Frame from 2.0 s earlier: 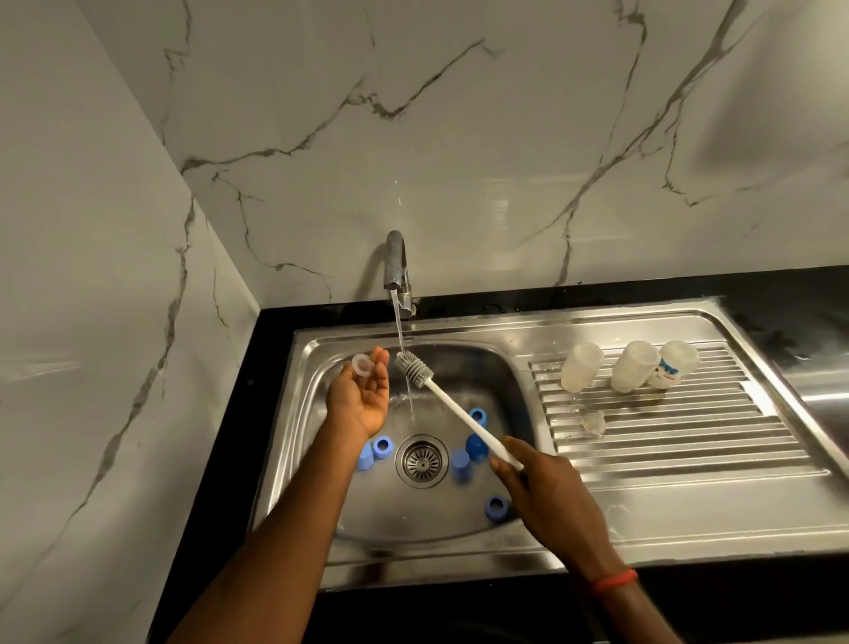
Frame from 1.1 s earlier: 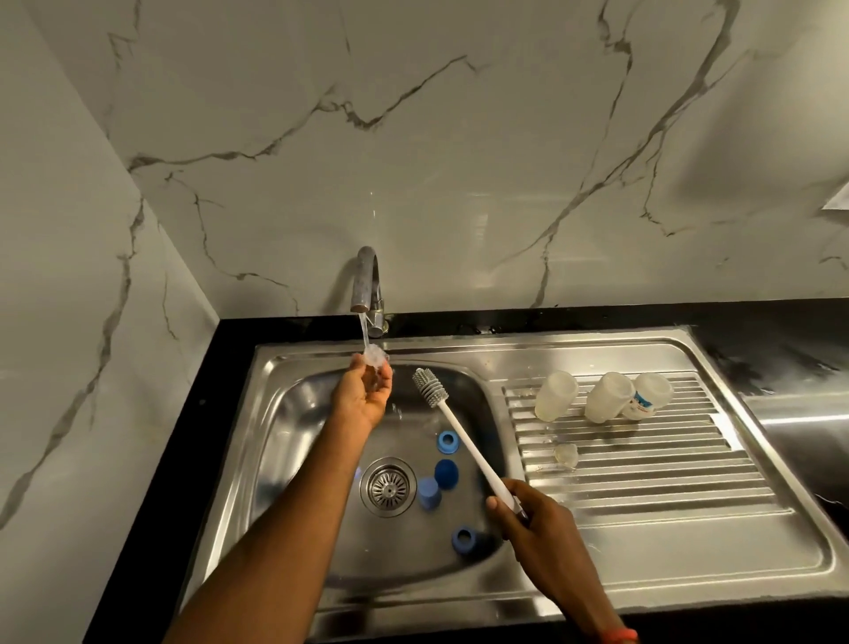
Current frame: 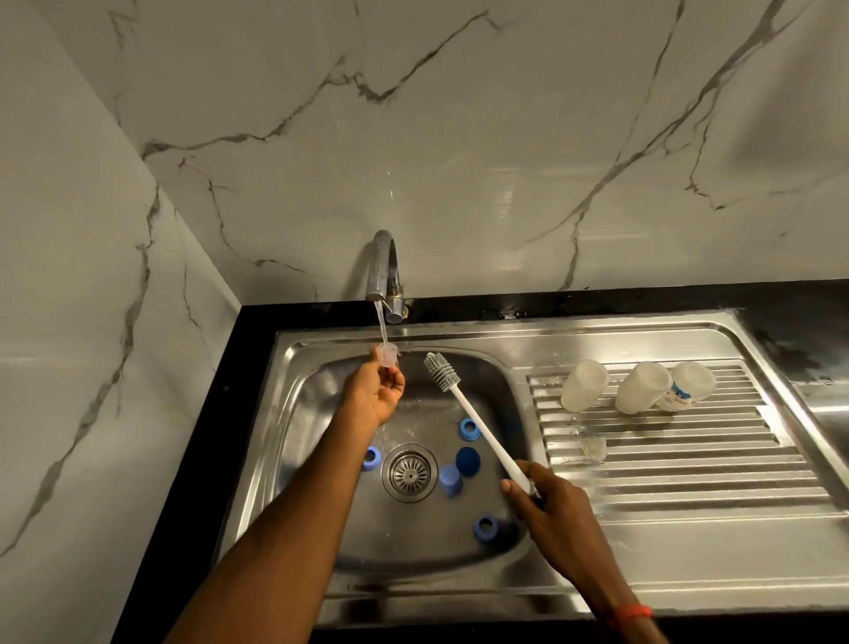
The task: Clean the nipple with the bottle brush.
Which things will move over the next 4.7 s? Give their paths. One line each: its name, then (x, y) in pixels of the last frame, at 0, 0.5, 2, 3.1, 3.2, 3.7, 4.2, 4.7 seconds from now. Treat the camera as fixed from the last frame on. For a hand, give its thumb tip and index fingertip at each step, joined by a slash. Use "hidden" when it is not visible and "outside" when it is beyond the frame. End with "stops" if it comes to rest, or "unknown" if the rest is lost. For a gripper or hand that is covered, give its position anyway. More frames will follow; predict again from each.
white bottle brush: (483, 429) (489, 431) (703, 486) (616, 475) (592, 472) (523, 456) (500, 452) (487, 434)
clear bottle nipple: (386, 355) (391, 351) (629, 432) (634, 453) stops
clear bottle nipple: hidden hidden hidden hidden hidden hidden (461, 407) (436, 403)
left hand: (384, 356)/(390, 356) (382, 350)/(386, 350) (633, 439)/(644, 427) (559, 447)/(557, 438) (509, 444)/(509, 439) (438, 447)/(434, 437) (462, 418)/(458, 397) (450, 406)/(447, 401)
right hand: (505, 483)/(504, 467) (509, 484)/(509, 469) (690, 548)/(691, 536) (627, 543)/(627, 527) (601, 537)/(600, 527) (531, 523)/(532, 514) (499, 514)/(506, 500) (489, 488)/(497, 477)

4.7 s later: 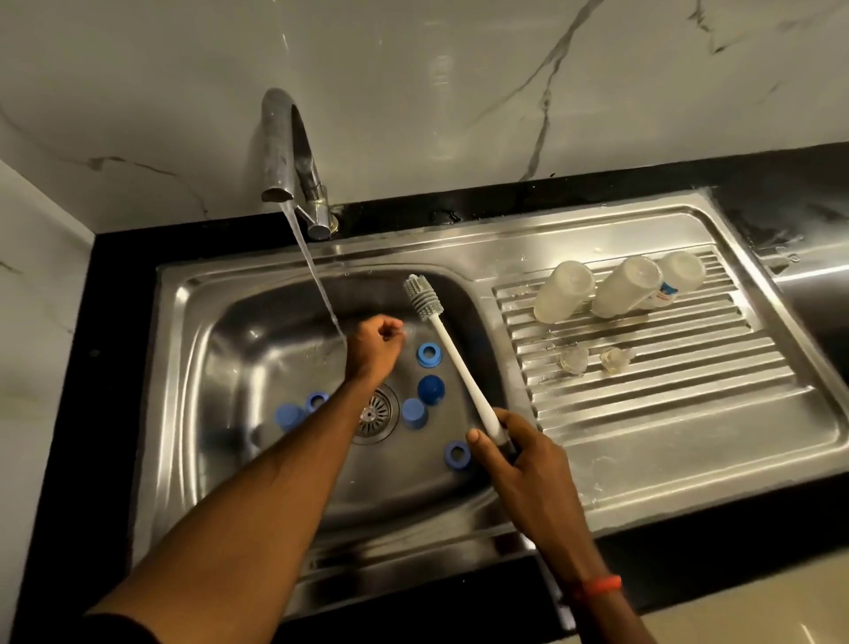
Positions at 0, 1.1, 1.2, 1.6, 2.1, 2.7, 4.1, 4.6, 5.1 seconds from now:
white bottle brush: (460, 368) (417, 340) (408, 328) (377, 309) (387, 302) (412, 320) (409, 329) (409, 314) (390, 322)
clear bottle nipple: (389, 332) (302, 286) (294, 278) (276, 270) (282, 255) (312, 269) (318, 270) (325, 270) (324, 281)
left hand: (405, 333)/(402, 327) (292, 269)/(307, 278) (288, 262)/(303, 267) (263, 255)/(287, 259) (262, 235)/(315, 246) (284, 234)/(305, 248) (295, 249)/(329, 248) (318, 248)/(343, 253) (312, 271)/(343, 276)
right hand: (469, 431)/(479, 419) (457, 382)/(457, 343) (450, 361)/(448, 321) (391, 313)/(413, 329) (410, 318)/(415, 297) (433, 349)/(443, 326) (433, 352)/(432, 346) (432, 349)/(434, 324) (403, 344)/(407, 336)

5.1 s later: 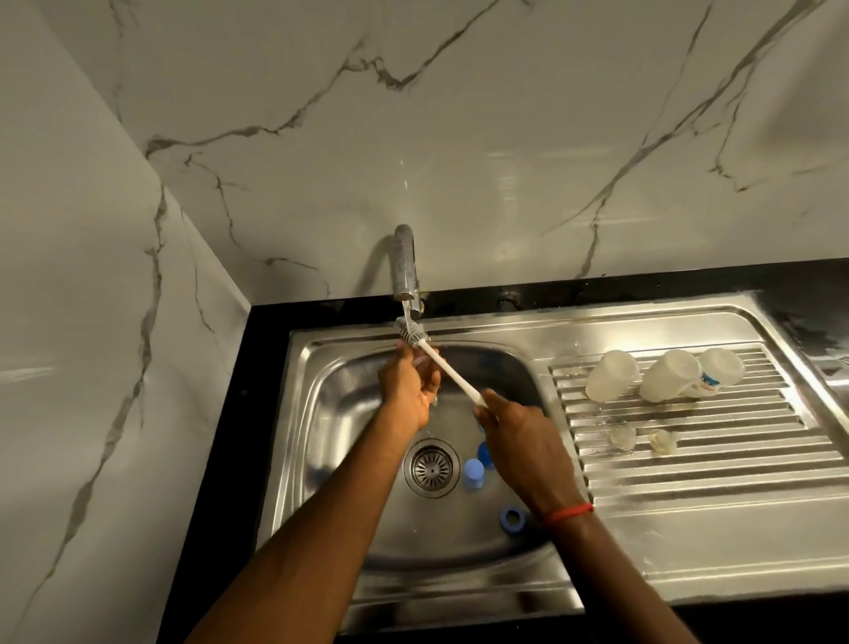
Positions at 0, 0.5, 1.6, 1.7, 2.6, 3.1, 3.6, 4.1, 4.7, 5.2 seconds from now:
white bottle brush: (468, 389) (471, 417) (477, 425) (481, 431) (467, 434) (475, 451) (464, 439) (463, 429) (495, 456) (488, 454)
clear bottle nipple: (417, 353) (402, 356) (407, 386) (401, 378) (405, 384) (400, 382) (394, 384) (394, 384) stops
left hand: (408, 345)/(431, 351) (388, 336)/(414, 341) (419, 395)/(408, 376) (412, 387)/(401, 369) (417, 388)/(411, 378) (401, 386)/(402, 368) (402, 387)/(409, 383) (379, 362)/(410, 374) (374, 370)/(397, 379) (377, 375)/(393, 370)
right hand: (478, 406)/(480, 401) (485, 441)/(482, 431) (495, 453)/(494, 448) (502, 459)/(496, 454) (480, 463)/(480, 450) (492, 478)/(492, 470) (477, 458)/(478, 457) (476, 451)/(480, 468) (518, 493)/(518, 470) (504, 480)/(511, 465)

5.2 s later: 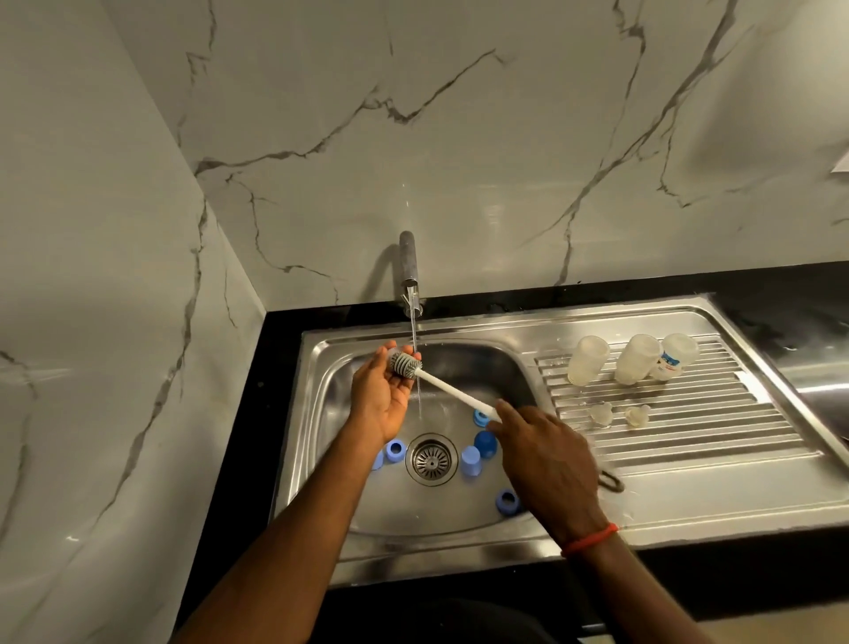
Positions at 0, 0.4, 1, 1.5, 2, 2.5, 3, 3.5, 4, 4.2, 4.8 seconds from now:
white bottle brush: (483, 408) (474, 432) (462, 430) (537, 425) (557, 439) (551, 426) (533, 426) (536, 429) (544, 443) (548, 450) (559, 475)
clear bottle nipple: (395, 361) (393, 372) (394, 371) (409, 369) (414, 338) (414, 335) (415, 346) (420, 336) (412, 326) (425, 357) (567, 360)
left hand: (386, 352)/(400, 348) (385, 357)/(398, 352) (390, 345)/(390, 358) (405, 357)/(415, 358) (412, 330)/(424, 327) (418, 336)/(425, 329) (420, 340)/(418, 334) (418, 324)/(415, 334) (430, 331)/(420, 323) (441, 356)/(433, 349) (589, 370)/(584, 354)
right hand: (497, 427)/(503, 417) (481, 458)/(486, 451) (468, 443)/(476, 460) (546, 442)/(551, 424) (568, 457)/(570, 443) (562, 448)/(565, 435) (546, 444)/(547, 434) (548, 447)/(550, 437) (553, 457)/(555, 446) (557, 462)/(559, 453) (567, 483)/(572, 472)

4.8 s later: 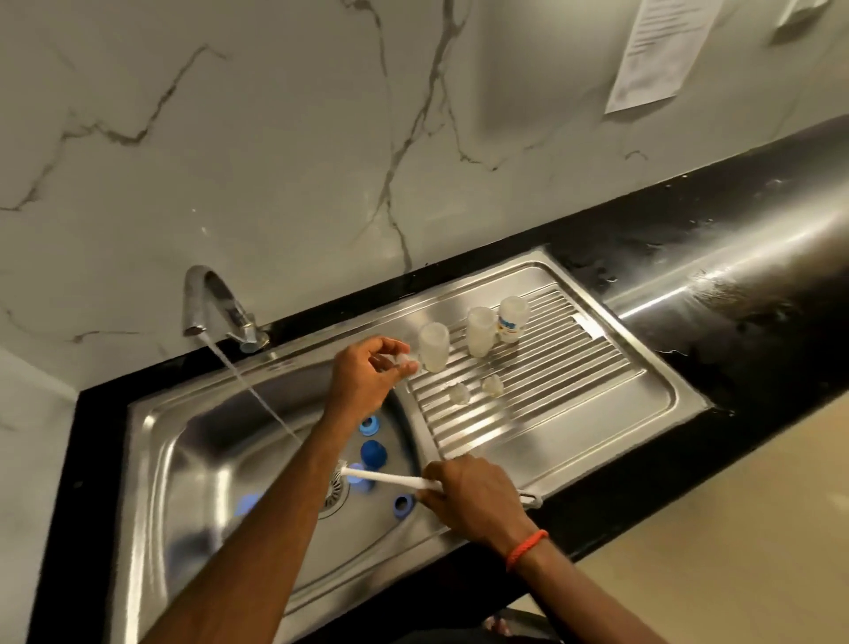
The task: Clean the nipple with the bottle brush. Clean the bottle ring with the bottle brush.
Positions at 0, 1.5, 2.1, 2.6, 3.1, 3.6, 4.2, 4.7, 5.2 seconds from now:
white bottle brush: (409, 482) (447, 495) (379, 454) (324, 441) (331, 439) (339, 435) (323, 432) (310, 434) (272, 426)
clear bottle nipple: (398, 360) (516, 376) stops
periwinkle blue bottle ring: (281, 494) (281, 494) (281, 494) (281, 494) (283, 489) (293, 467) (264, 407) (253, 393) (236, 373)
left hand: (415, 366)/(407, 352) (514, 359)/(511, 337) (296, 407)/(295, 401) (252, 438)/(252, 434) (280, 489)/(278, 464) (290, 470)/(290, 458) (238, 393)/(269, 407) (232, 384)/(261, 388) (204, 368)/(249, 368)
right hand: (413, 490)/(425, 472) (438, 495)/(444, 486) (379, 457)/(395, 454) (324, 444)/(341, 448) (332, 444)/(346, 449) (339, 443)/(350, 441) (327, 450)/(328, 433) (312, 442)/(321, 447) (280, 421)/(280, 452)

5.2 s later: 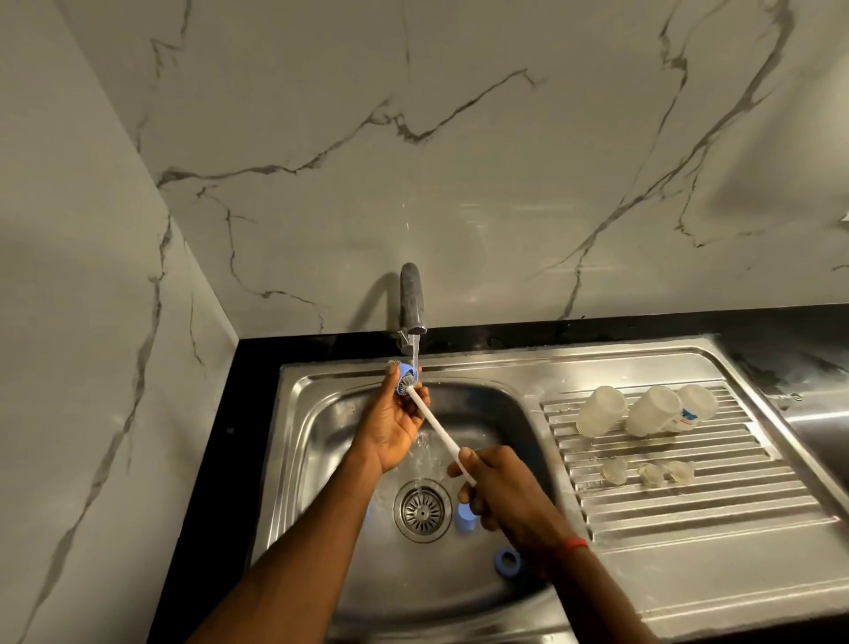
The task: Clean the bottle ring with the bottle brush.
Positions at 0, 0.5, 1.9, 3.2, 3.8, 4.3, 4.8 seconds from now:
white bottle brush: (452, 447) (472, 423) (454, 462) (435, 477) (434, 494) (444, 502) (424, 482)
periwinkle blue bottle ring: (405, 374) (424, 362) (355, 424) (367, 438) (349, 448) (346, 447) (364, 454)
left hand: (401, 366)/(418, 374) (414, 352)/(432, 359) (347, 415)/(372, 416) (340, 418)/(369, 424) (343, 423)/(362, 424) (288, 436)/(356, 429) (295, 438)/(380, 432)
right hand: (464, 446)/(454, 477) (479, 445)/(484, 454) (468, 477)/(477, 463) (445, 496)/(445, 495) (442, 514)/(440, 505) (460, 530)/(458, 510) (441, 509)/(439, 489)

